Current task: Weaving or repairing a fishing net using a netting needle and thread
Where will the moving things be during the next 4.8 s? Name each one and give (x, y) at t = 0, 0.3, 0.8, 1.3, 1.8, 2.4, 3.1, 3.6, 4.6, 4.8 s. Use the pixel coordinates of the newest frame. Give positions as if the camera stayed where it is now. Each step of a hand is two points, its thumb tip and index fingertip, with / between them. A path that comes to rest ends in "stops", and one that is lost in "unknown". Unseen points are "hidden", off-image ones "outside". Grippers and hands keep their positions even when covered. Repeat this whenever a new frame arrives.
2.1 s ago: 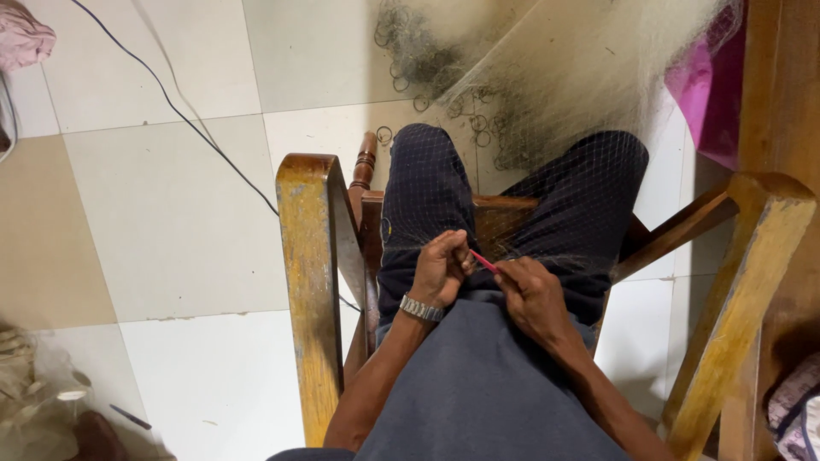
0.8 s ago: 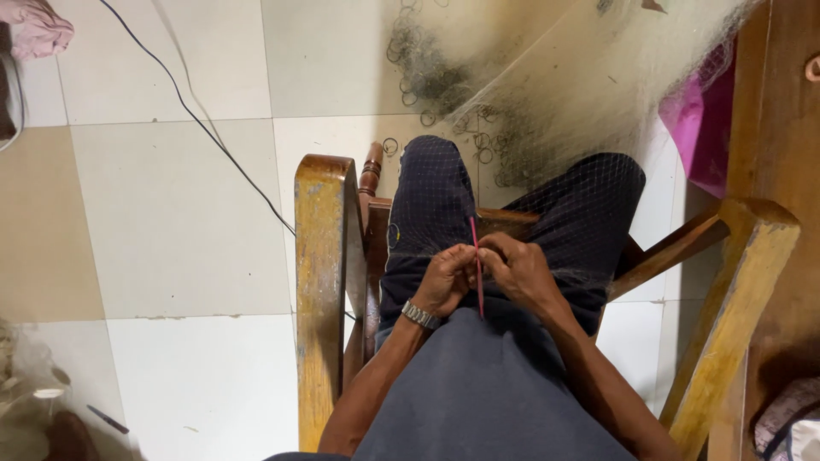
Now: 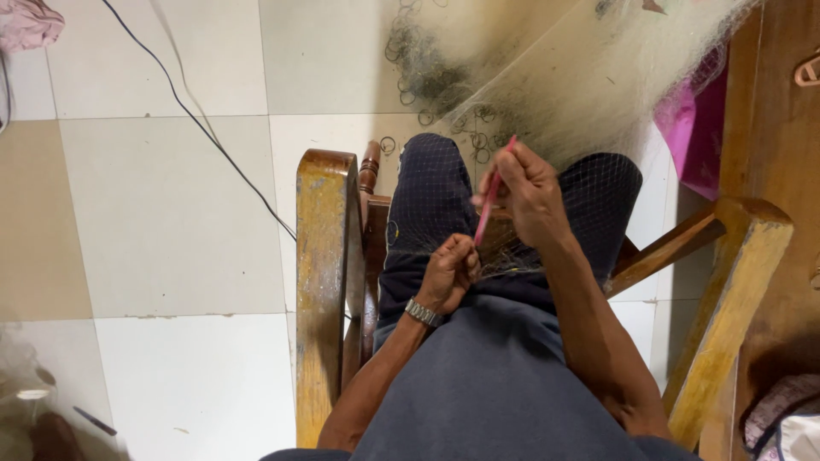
pink netting needle: (492, 192) (466, 178) (435, 158) (528, 181) (570, 259) (580, 263) (586, 271) (579, 262) (611, 168) (549, 191)
translucent fishing net: (556, 120) (554, 120) (549, 116) (553, 113) (573, 122) (573, 118) (572, 118) (571, 121) (561, 113) (561, 110)
left hand: (470, 241)/(470, 247) (464, 238)/(466, 245) (472, 254)/(469, 248) (462, 241)/(460, 242) (465, 242)/(462, 246) (469, 239)/(465, 245) (467, 237)/(463, 244) (465, 240)/(461, 243) (452, 242)/(455, 243) (454, 241)/(457, 244)
right hand: (500, 155)/(489, 171) (461, 148)/(444, 160) (432, 132)/(413, 149) (535, 188)/(525, 178) (587, 272)/(589, 281) (600, 271)/(584, 260) (608, 282)/(614, 294) (592, 269)/(616, 280) (618, 179)/(608, 157) (572, 202)/(559, 179)

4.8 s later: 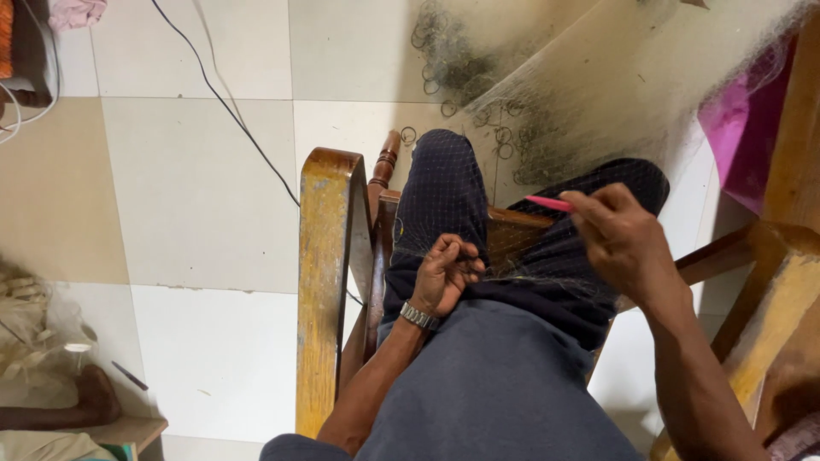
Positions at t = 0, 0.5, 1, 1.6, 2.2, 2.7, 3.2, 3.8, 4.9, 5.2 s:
pink netting needle: (555, 204) (499, 245) (485, 239) (440, 221) (422, 234) (703, 281) (669, 294) (574, 275) (491, 193) (487, 182)
translucent fishing net: (579, 115) (577, 116) (577, 118) (569, 118) (571, 121) (575, 125) (585, 127) (578, 125) (557, 111) (555, 110)
left hand: (457, 244)/(460, 248) (456, 246)/(458, 246) (454, 245)/(457, 245) (453, 231)/(450, 227) (455, 236)/(452, 237) (450, 239)/(450, 244) (457, 237)/(467, 236) (462, 238)/(465, 240) (456, 239)/(458, 239) (456, 239)/(457, 239)
right hand: (578, 216)/(567, 192) (515, 253)/(512, 248) (501, 249)/(496, 239) (455, 230)/(450, 217) (440, 236)/(437, 229) (662, 300)/(645, 286) (638, 308)/(622, 301) (577, 282)/(565, 274) (488, 207)/(492, 202) (475, 202)/(487, 193)

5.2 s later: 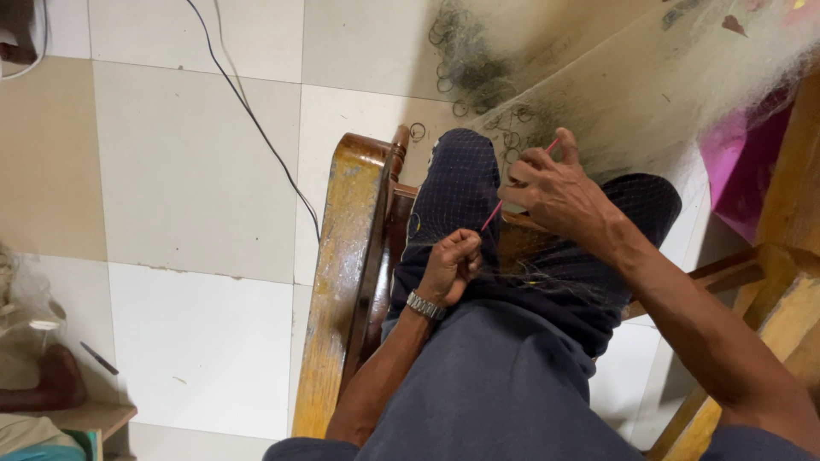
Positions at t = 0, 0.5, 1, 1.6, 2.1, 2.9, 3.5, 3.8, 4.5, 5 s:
pink netting needle: (518, 184) (494, 214) (462, 264) (502, 230) (365, 365) (321, 207) (396, 175) (386, 170) (561, 235) (545, 240)
translucent fishing net: (589, 119) (588, 115) (587, 114) (606, 130) (623, 140) (624, 142) (623, 142) (634, 140) (637, 130) (632, 124)
left hand: (476, 239)/(477, 239) (477, 241)/(477, 241) (476, 237)/(478, 237) (475, 239)/(477, 241) (478, 242)/(484, 239) (486, 256)/(474, 251) (473, 266)/(479, 251) (484, 250)/(484, 225) (509, 235)/(515, 238) (517, 246)/(523, 246)
right hand: (503, 204)/(516, 195) (500, 213)/(495, 209) (468, 258)/(467, 234) (465, 278)/(463, 274) (385, 350)/(375, 352) (339, 215)/(321, 197) (413, 185)/(394, 167) (406, 189)/(388, 170) (591, 245)/(570, 237) (571, 255)/(552, 247)

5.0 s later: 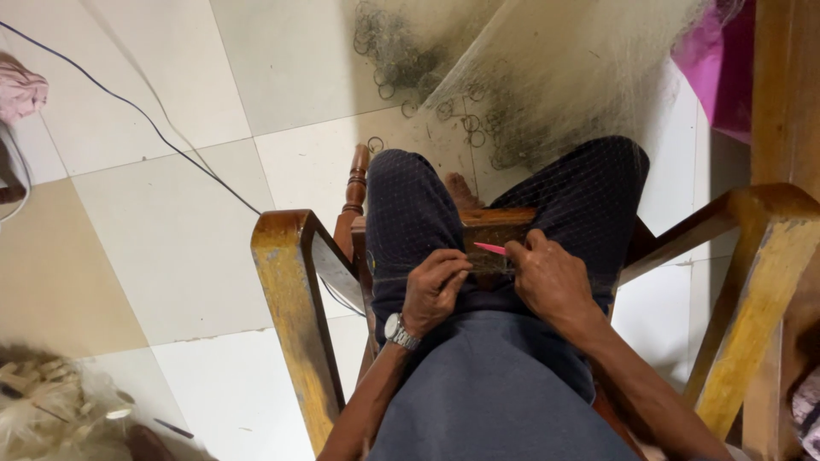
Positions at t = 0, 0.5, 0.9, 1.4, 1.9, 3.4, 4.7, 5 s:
pink netting needle: (496, 250) (442, 232) (412, 103) (276, 127) (262, 131) (463, 238) (487, 259) (483, 261)
translucent fishing net: (542, 111) (533, 111) (533, 112) (545, 111) (542, 113) (545, 119) (551, 121) (556, 121)
left hand: (464, 268)/(470, 266) (462, 269)/(466, 266) (452, 242)/(456, 238) (445, 241)/(445, 230) (444, 244)/(447, 237) (461, 241)/(461, 240) stops
right hand: (525, 259)/(506, 254) (459, 242)/(454, 232) (419, 122)/(410, 124) (293, 136)/(283, 124) (278, 140)/(268, 130) (469, 252)/(468, 249) (500, 275)/(489, 256) (496, 279)/(486, 262)

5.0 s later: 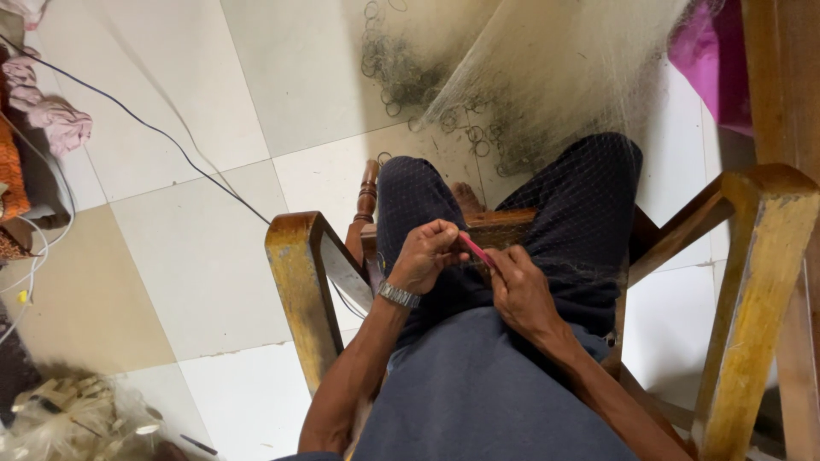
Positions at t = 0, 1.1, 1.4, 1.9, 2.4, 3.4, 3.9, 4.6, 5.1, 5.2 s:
pink netting needle: (479, 252) (477, 250) (474, 242) (459, 226) (456, 212) (273, 173) (273, 102) (265, 136) (235, 131) (233, 131)
left hand: (457, 232)/(456, 234) (458, 231)/(456, 234) (464, 234)/(463, 236) (459, 233)/(463, 236) (461, 233)/(468, 236) (456, 239)/(459, 240) (453, 240)/(452, 249) (452, 245)/(449, 248) (457, 248)/(456, 246) (459, 249)/(457, 249)
right hand: (493, 270)/(483, 254) (488, 264)/(479, 251) (481, 253)/(474, 242) (471, 239)/(472, 221) (458, 217)/(473, 227) (308, 184)/(279, 189) (295, 140)/(307, 155) (299, 156)/(290, 165) (279, 152)/(263, 159) (278, 154)/(263, 162)

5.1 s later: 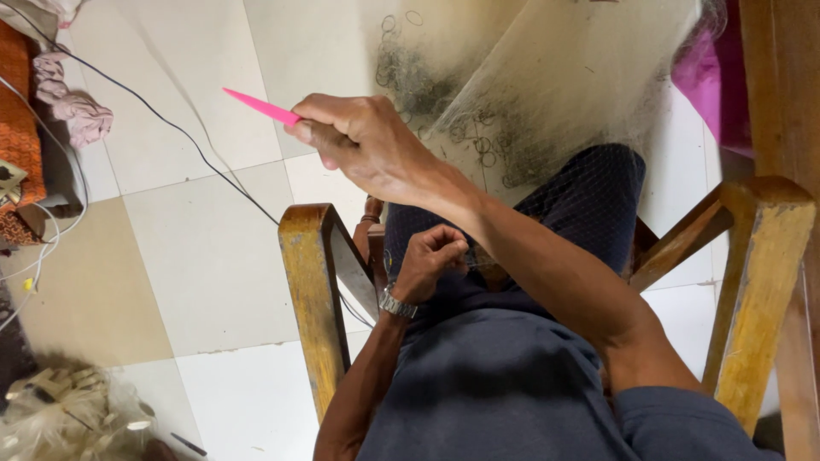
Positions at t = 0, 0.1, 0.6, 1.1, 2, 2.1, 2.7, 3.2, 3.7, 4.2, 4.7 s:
pink netting needle: (272, 110) (268, 112) (320, 191) (565, 169) (485, 257) (486, 260) (485, 258) (488, 259) (481, 248) (481, 246) (534, 169)
translucent fishing net: (550, 122) (547, 121) (547, 119) (546, 118) (554, 122) (557, 122) (565, 122) stops
right hand: (310, 133)/(294, 139) (308, 137)/(293, 143) (382, 187)/(333, 175) (564, 192)/(560, 183) (500, 273)/(492, 266) (501, 277)/(493, 269) (495, 272)/(488, 262) (496, 272)/(492, 261) (491, 264)/(486, 255) (480, 246)/(478, 224) (545, 145)/(535, 156)

